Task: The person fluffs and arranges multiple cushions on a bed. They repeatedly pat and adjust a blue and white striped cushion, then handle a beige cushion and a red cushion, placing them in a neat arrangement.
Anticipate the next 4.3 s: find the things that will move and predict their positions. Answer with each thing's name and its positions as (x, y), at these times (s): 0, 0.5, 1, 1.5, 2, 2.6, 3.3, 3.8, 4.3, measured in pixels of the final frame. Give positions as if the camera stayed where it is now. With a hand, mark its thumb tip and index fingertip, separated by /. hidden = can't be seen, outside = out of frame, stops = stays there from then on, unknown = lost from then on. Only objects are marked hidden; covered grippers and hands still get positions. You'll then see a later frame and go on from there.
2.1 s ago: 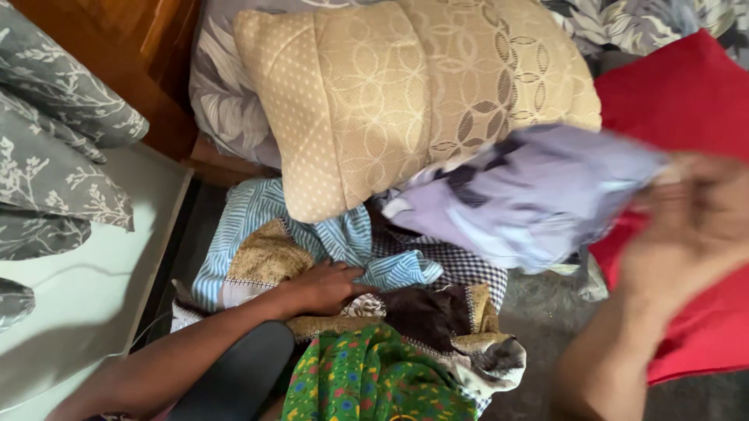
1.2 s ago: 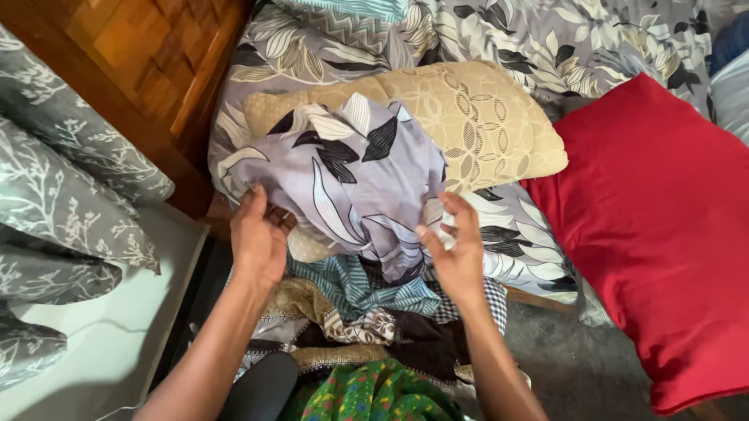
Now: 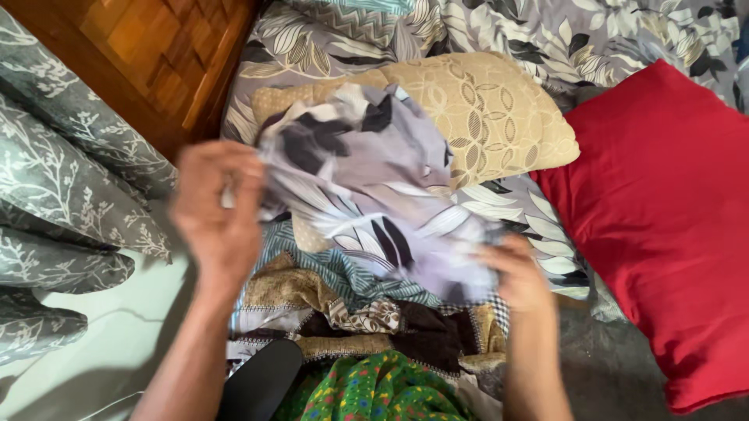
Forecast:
lavender leaf-print pillowcase: (369, 187) (414, 133) (381, 153) (387, 140) (372, 111) (354, 154) (386, 189) (410, 168) (474, 4)
left hand: (252, 160)/(256, 164) (288, 70)/(239, 15) (426, 226)/(419, 161) (327, 75)/(360, 93) unknown
right hand: (477, 265)/(471, 247) (630, 94)/(603, 35) (458, 199)/(469, 187) (408, 208)/(473, 167) (578, 167)/(587, 155) (471, 204)/(504, 187) (541, 235)/(537, 221) (694, 121)/(685, 109) (728, 42)/(743, 33)

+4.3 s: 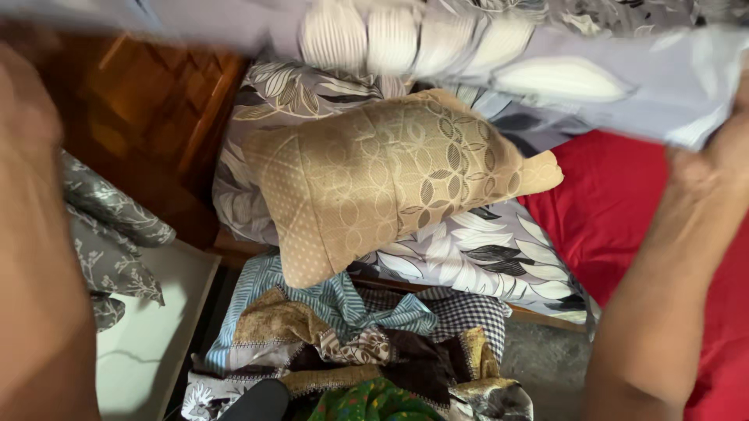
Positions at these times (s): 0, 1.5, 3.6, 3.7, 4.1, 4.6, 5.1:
lavender leaf-print pillowcase: (433, 53) (389, 181) (305, 0) (340, 39) (345, 97) (326, 75) (316, 42)
beige patterned pillow: (386, 175) (386, 175) (386, 175) (386, 175) (386, 175) (401, 151) (401, 142)
left hand: outside (332, 299)/(366, 291) unknown
right hand: (694, 65)/(706, 57) (347, 298)/(353, 257) outside outside (382, 243)/(399, 191) (391, 200)/(376, 172) (478, 138)/(481, 83)

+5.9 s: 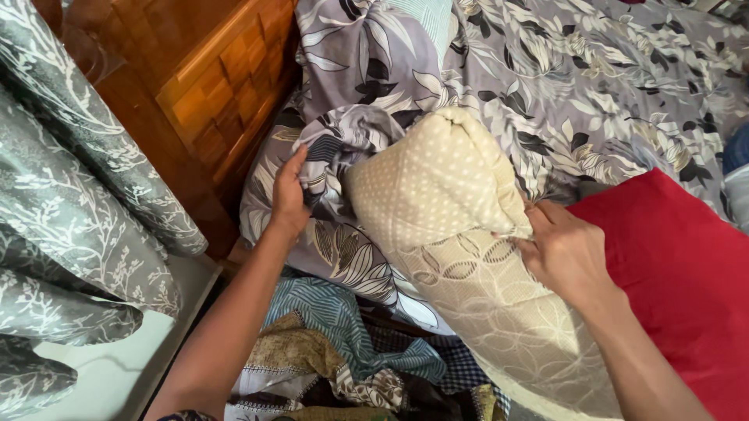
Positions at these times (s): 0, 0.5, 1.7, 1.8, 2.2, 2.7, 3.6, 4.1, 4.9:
lavender leaf-print pillowcase: (357, 88) (355, 97) (369, 92) (371, 93) (366, 116) (341, 187) (309, 204) (394, 120) (384, 136)
beige patterned pillow: (486, 269) (483, 266) (488, 311) (492, 311) (480, 318) (461, 343) (409, 331) (522, 325) (459, 261)
left hand: (303, 151)/(319, 148) (332, 222)/(338, 196) (380, 187)/(413, 153) (362, 182)/(383, 139) (394, 248)/(403, 233) (376, 267)/(360, 259) (351, 209)/(352, 203) (552, 250)/(544, 238) (335, 229)/(320, 216)
right hand: (518, 241)/(526, 208) (515, 237)/(518, 193) (396, 262)/(413, 213) (382, 269)/(412, 195) (373, 269)/(361, 241) (450, 277)/(434, 271) (441, 284)/(445, 295) (552, 245)/(535, 231) (399, 248)/(428, 197)

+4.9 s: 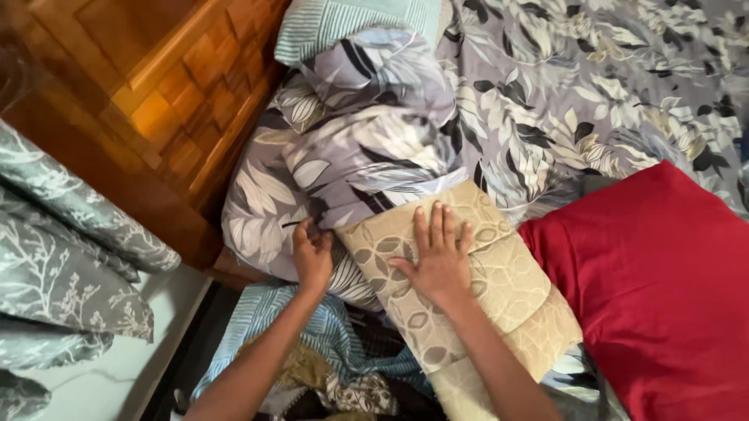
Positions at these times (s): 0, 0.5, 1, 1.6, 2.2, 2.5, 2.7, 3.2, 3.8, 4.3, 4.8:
lavender leaf-print pillowcase: (377, 134) (387, 121) (386, 128) (450, 119) (316, 182) (307, 170) (305, 166) (351, 131) (365, 141) (380, 155) (372, 146)
beige patterned pillow: (451, 275) (468, 260) (499, 273) (502, 318) (419, 295) (405, 302) (401, 302) (483, 351) (440, 314) (437, 302) (442, 284)
left hand: (327, 234)/(312, 220) (345, 183)/(347, 177) (414, 224)/(415, 217) (502, 266)/(484, 244) (341, 307)/(325, 298) (395, 184)/(383, 153) (380, 166)/(378, 161) (493, 277)/(491, 254) (434, 242)/(434, 204) (346, 255)/(331, 241) (366, 228)/(370, 214)
right hand: (391, 256)/(421, 201) (379, 254)/(413, 200) (444, 217)/(448, 194) (558, 175)/(530, 168) (439, 225)/(448, 203) (426, 249)/(442, 219) (416, 247)/(422, 236) (422, 250)/(434, 236) (490, 222)/(496, 210) (414, 332)/(425, 294) (425, 373)/(461, 330)

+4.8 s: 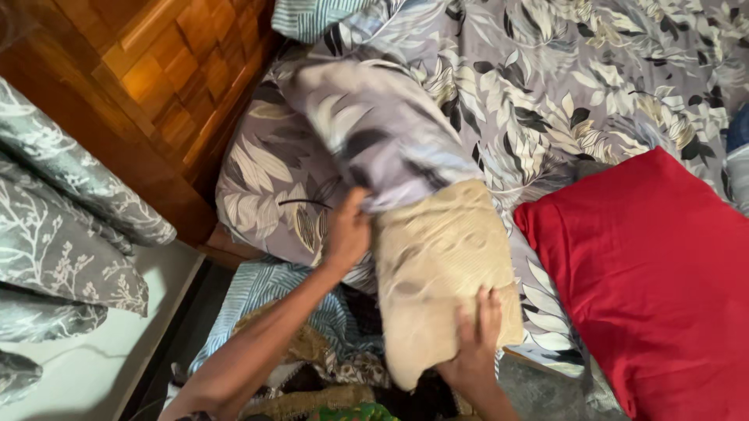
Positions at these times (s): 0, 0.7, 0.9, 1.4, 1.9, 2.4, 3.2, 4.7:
lavender leaf-print pillowcase: (374, 123) (459, 98) (459, 93) (463, 132) (479, 118) (372, 121) (320, 160) (298, 141)
beige patterned pillow: (442, 263) (455, 284) (455, 282) (473, 305) (476, 316) (493, 258) (447, 272) (435, 271)
left hand: (367, 207)/(371, 193) (522, 210)/(532, 193) (456, 185)/(448, 162) (481, 256)/(474, 256) (487, 249)/(514, 215) (399, 264)/(397, 251) (429, 198)/(409, 164) (414, 143)/(413, 137)
right hand: (424, 351)/(461, 308) (473, 251)/(512, 211) (467, 231)/(502, 197) (500, 234)/(505, 229) (517, 241)/(526, 208) (410, 256)/(416, 235) (443, 226)/(471, 193) (501, 269)/(522, 251)

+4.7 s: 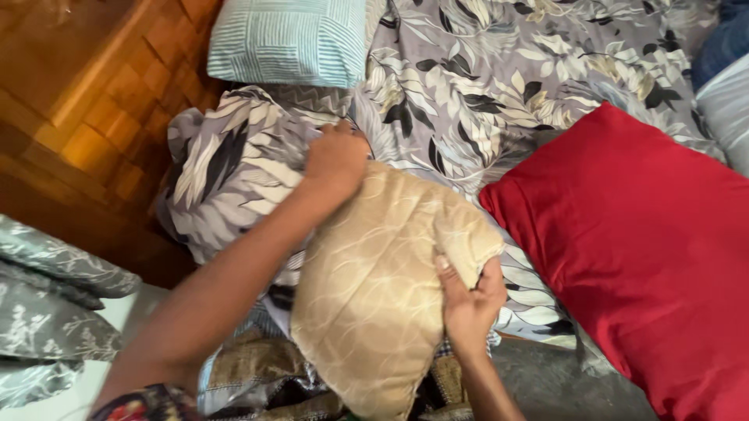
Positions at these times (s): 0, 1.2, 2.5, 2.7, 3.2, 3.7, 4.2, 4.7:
lavender leaf-print pillowcase: (240, 175) (297, 156) (238, 152) (252, 167) (252, 187) (263, 181) (244, 171) (321, 247)
beige patterned pillow: (380, 275) (385, 263) (364, 277) hidden hidden hidden hidden (444, 393)
left hand: (352, 156)/(351, 150) (307, 271)/(291, 257) (358, 219)/(356, 227) (389, 263)/(383, 258) (369, 333)/(379, 313) (357, 310)/(327, 261) (293, 276)/(252, 237) (295, 269)/(299, 203)
right hand: (442, 261)/(460, 240) (455, 232)/(475, 220) (387, 259)/(387, 226) (356, 319)/(375, 277) (341, 351)/(344, 324) (426, 267)/(431, 260) (375, 228)/(367, 231) (517, 290)/(507, 310)

